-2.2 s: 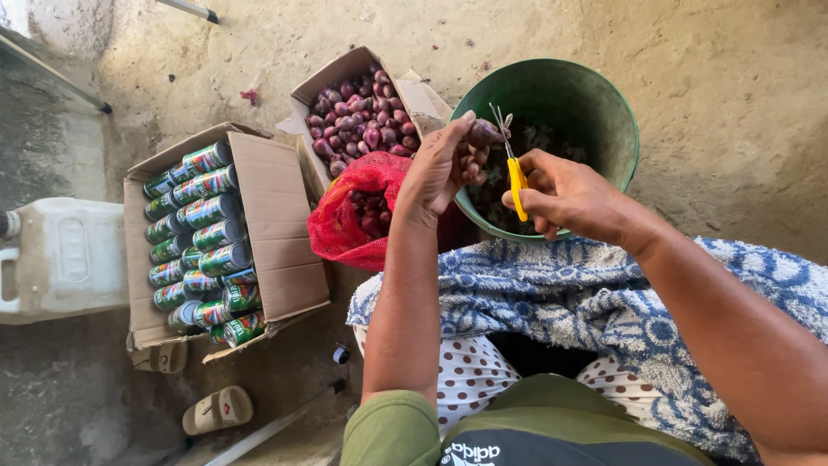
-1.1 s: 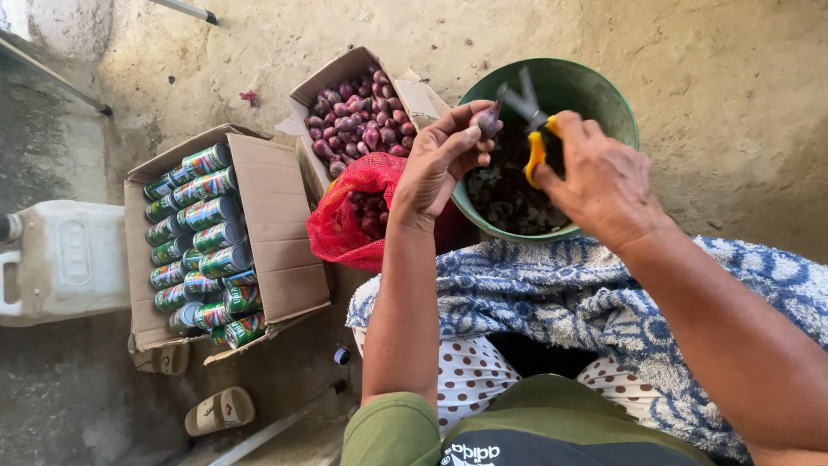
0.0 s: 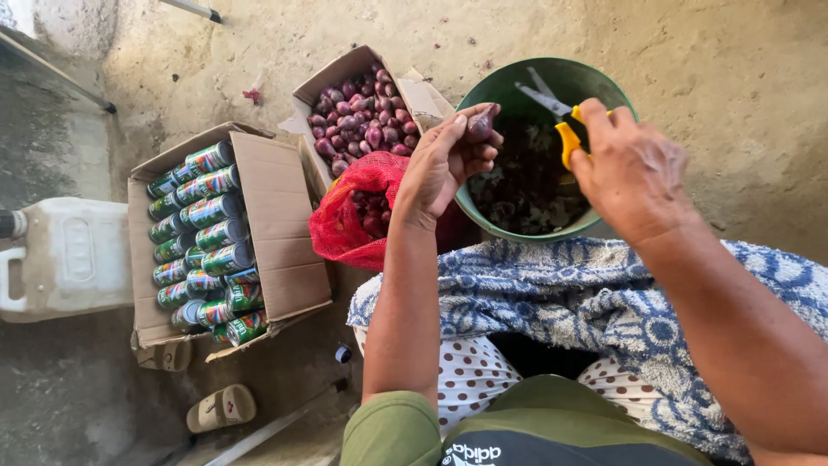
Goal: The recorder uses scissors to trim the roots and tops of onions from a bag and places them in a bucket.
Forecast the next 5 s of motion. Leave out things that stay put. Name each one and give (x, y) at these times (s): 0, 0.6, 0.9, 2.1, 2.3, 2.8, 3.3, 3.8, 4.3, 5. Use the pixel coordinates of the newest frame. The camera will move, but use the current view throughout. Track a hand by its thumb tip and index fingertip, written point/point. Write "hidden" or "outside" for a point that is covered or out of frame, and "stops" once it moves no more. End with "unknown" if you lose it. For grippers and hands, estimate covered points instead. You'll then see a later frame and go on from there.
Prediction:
yellow-handled scissors: (567, 116) (557, 135) (550, 136) (549, 137) (548, 138) (545, 128) (543, 135) stops
left hand: (461, 118)/(489, 107) (325, 139)/(323, 128) (322, 163)/(325, 159) (387, 211)/(375, 205) (385, 211)/(374, 203) (369, 204)/(363, 200) (392, 200)/(393, 197) (376, 200)/(369, 198) (357, 198)/(360, 196) (352, 189)/(358, 191)
right hand: (573, 156)/(584, 116) (567, 176)/(576, 131) (562, 177)/(570, 132) (561, 175)/(570, 129) (559, 176)/(565, 133) stops

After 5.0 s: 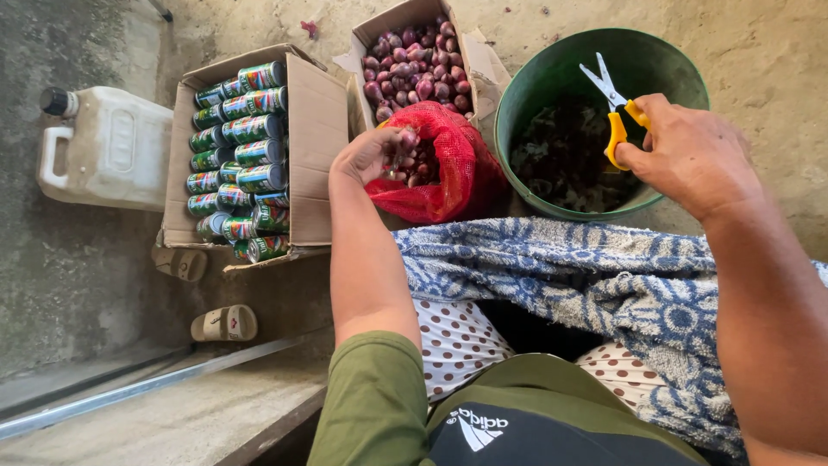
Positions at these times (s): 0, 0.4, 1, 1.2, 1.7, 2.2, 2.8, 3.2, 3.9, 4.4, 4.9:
yellow-handled scissors: (617, 107) (613, 111) (615, 110) (613, 109) (614, 113) (614, 117) (617, 102) (601, 102) stops
small dark red onion: hidden hidden hidden hidden hidden hidden (441, 95) (552, 76) (572, 89) (562, 89) (564, 89)
left hand: (404, 135)/(409, 139) (424, 158)/(429, 154) (452, 168)/(452, 164) (453, 170)/(452, 164) (453, 176)/(451, 171) (451, 178)/(448, 170) (450, 106)/(448, 78) (544, 85)/(554, 55) (566, 86)/(582, 72) (564, 87)/(573, 67) (565, 99)/(571, 73)
right hand: (620, 151)/(641, 106) (617, 156)/(637, 112) (616, 156)/(636, 113) (614, 153)/(635, 111) (615, 155)/(633, 118) (616, 157)/(635, 120) (616, 146)/(633, 104) (600, 156)/(621, 90) (607, 138)/(613, 92) (594, 160)/(616, 100) (600, 148)/(620, 98)

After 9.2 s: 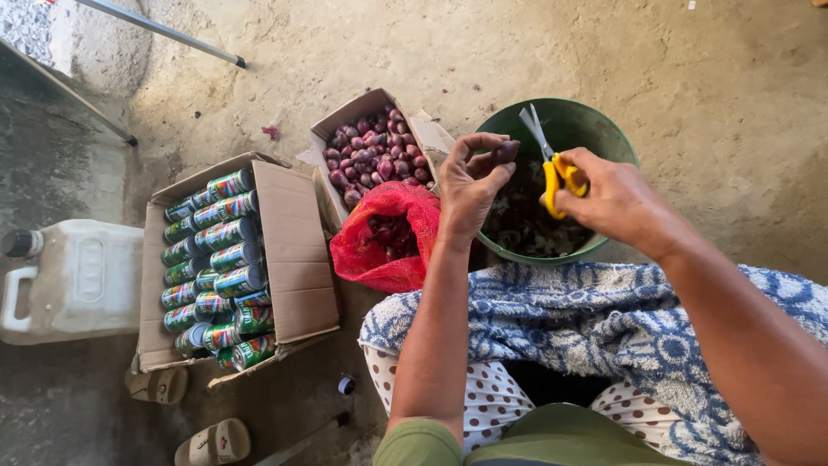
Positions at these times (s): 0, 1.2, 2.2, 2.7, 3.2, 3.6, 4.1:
yellow-handled scissors: (550, 158) (541, 167) (568, 145) (538, 177) (514, 178) stops
small dark red onion: (506, 151) (505, 153) (503, 148) (472, 142) (473, 147) (491, 159) (497, 163)
left hand: (511, 164)/(499, 142) (515, 166)/(496, 139) (508, 161)/(497, 136) (461, 148)/(456, 120) (460, 147)/(467, 137) (478, 150)/(490, 145) (490, 152)/(503, 150)
right hand: (555, 198)/(561, 162) (551, 204)/(556, 156) (575, 173)/(582, 142) (548, 213)/(559, 170) (522, 217)/(525, 177) (517, 210)/(516, 176) (517, 210)/(514, 190)

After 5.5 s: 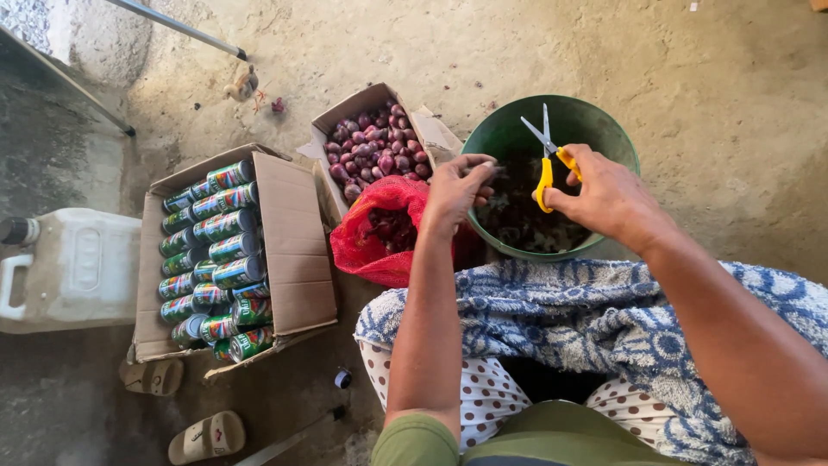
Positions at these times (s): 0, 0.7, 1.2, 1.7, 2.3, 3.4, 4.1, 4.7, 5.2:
yellow-handled scissors: (550, 154) (547, 157) (543, 157) (547, 154) (553, 150) (537, 171) (542, 170) (542, 162) (547, 162)
left hand: (489, 163)/(493, 162) (377, 180)/(378, 177) (412, 248)/(412, 242) (411, 238)/(411, 239) (373, 225)/(365, 220) (415, 239)/(403, 229) (417, 241)/(403, 231) (416, 247)/(405, 240) (414, 259)/(406, 256)
right hand: (546, 197)/(567, 149) (558, 195)/(565, 146) (557, 193)/(560, 143) (560, 192)/(567, 141) (566, 190)/(573, 138) (556, 205)/(561, 156) (560, 204)/(562, 156) (563, 196)/(565, 150) (565, 198)/(568, 151)

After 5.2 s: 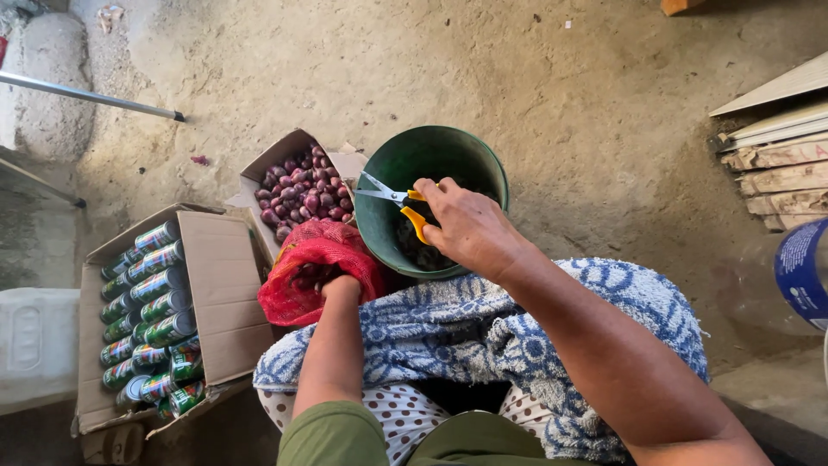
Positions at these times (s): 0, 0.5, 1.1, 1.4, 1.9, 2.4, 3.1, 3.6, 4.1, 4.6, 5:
left hand: (358, 289)/(351, 288) (344, 274)/(340, 271) (330, 273)/(332, 271) (323, 284)/(315, 276) (340, 286)/(338, 280) (357, 273)/(357, 273) (360, 275)/(356, 274) (351, 265)/(356, 265) (370, 265)/(366, 267) (361, 259)/(359, 263) (347, 253)/(348, 256)

